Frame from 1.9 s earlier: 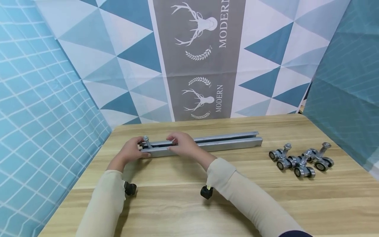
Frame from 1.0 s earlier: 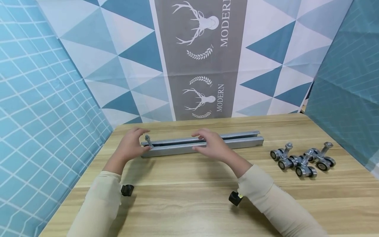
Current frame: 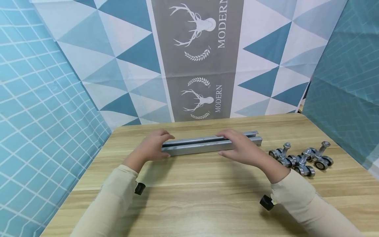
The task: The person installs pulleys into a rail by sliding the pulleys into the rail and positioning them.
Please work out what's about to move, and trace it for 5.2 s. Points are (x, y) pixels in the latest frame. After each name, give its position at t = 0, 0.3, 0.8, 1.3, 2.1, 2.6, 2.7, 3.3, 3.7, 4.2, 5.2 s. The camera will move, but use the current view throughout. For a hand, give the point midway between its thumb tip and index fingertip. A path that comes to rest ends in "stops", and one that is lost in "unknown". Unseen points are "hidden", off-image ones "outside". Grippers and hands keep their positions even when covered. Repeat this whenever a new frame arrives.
four-wheel metal pulley with bolt: (282, 156) (282, 156) (282, 156) (282, 156) (282, 156) (283, 161) (282, 160) (279, 160) (274, 158) (274, 152) (269, 140)
right hand: (215, 145) (222, 147) (235, 144) (256, 140) (280, 144) (282, 146) (282, 146) (280, 148) (276, 145) (280, 138) (274, 127)

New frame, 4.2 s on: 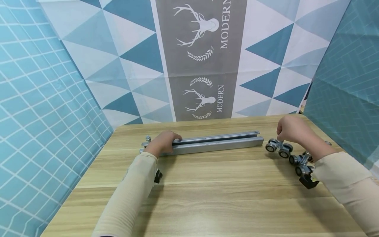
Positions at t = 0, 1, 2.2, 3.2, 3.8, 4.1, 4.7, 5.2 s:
four-wheel metal pulley with bolt: (279, 147) (273, 137) (265, 137) (260, 137) (258, 135) (255, 136) (247, 136) (244, 136)
right hand: (282, 138) (276, 127) (267, 129) (259, 130) (257, 130) (257, 127) (250, 128) (246, 128)

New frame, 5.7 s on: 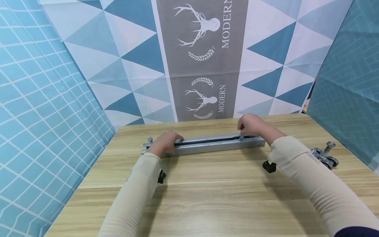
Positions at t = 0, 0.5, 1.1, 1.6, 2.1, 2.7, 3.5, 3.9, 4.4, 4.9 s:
four-wheel metal pulley with bolt: (242, 137) (238, 138) (236, 138) (234, 137) (230, 138) (226, 138) (221, 139) (220, 139) (217, 140) (214, 140)
right hand: (242, 131) (236, 132) (234, 132) (231, 133) (229, 134) (223, 134) (219, 135) (218, 135) (214, 135) (212, 136)

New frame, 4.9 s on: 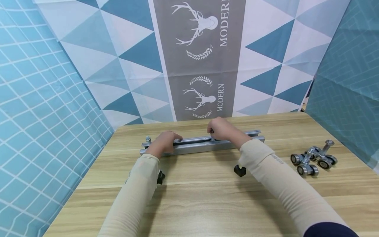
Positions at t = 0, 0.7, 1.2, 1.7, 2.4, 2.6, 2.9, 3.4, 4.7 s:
four-wheel metal pulley with bolt: (213, 139) (208, 139) (206, 139) (202, 140) (198, 140) (198, 141) (197, 140) (196, 141) (188, 142)
left hand: (172, 145) (172, 145) (172, 145) (172, 145) (172, 144) (172, 144) (172, 144) (170, 141) (163, 146)
right hand: (211, 135) (206, 136) (202, 136) (201, 135) (194, 137) (193, 137) (192, 137) (190, 137) (181, 137)

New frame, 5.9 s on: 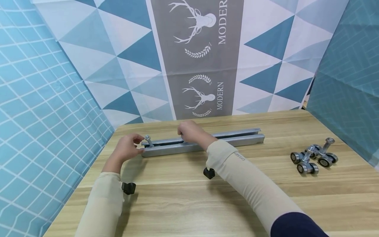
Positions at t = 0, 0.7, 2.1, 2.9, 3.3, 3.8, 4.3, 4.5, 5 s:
left hand: (139, 145) (145, 147) (147, 149) stops
right hand: (181, 133) (181, 136) (182, 135) (202, 141) (220, 145) (252, 146) (278, 148) (284, 149) (296, 153)

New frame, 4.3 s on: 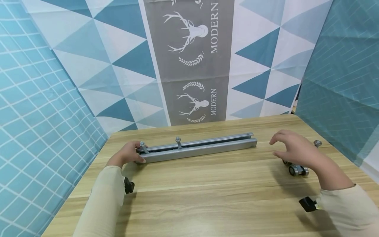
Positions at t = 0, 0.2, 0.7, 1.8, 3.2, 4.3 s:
four-wheel metal pulley with bolt: (296, 167) (296, 167) (296, 167) (293, 164) (272, 150) (259, 139)
right hand: (270, 151) (276, 152) (287, 155) (293, 155) (277, 143) (261, 132)

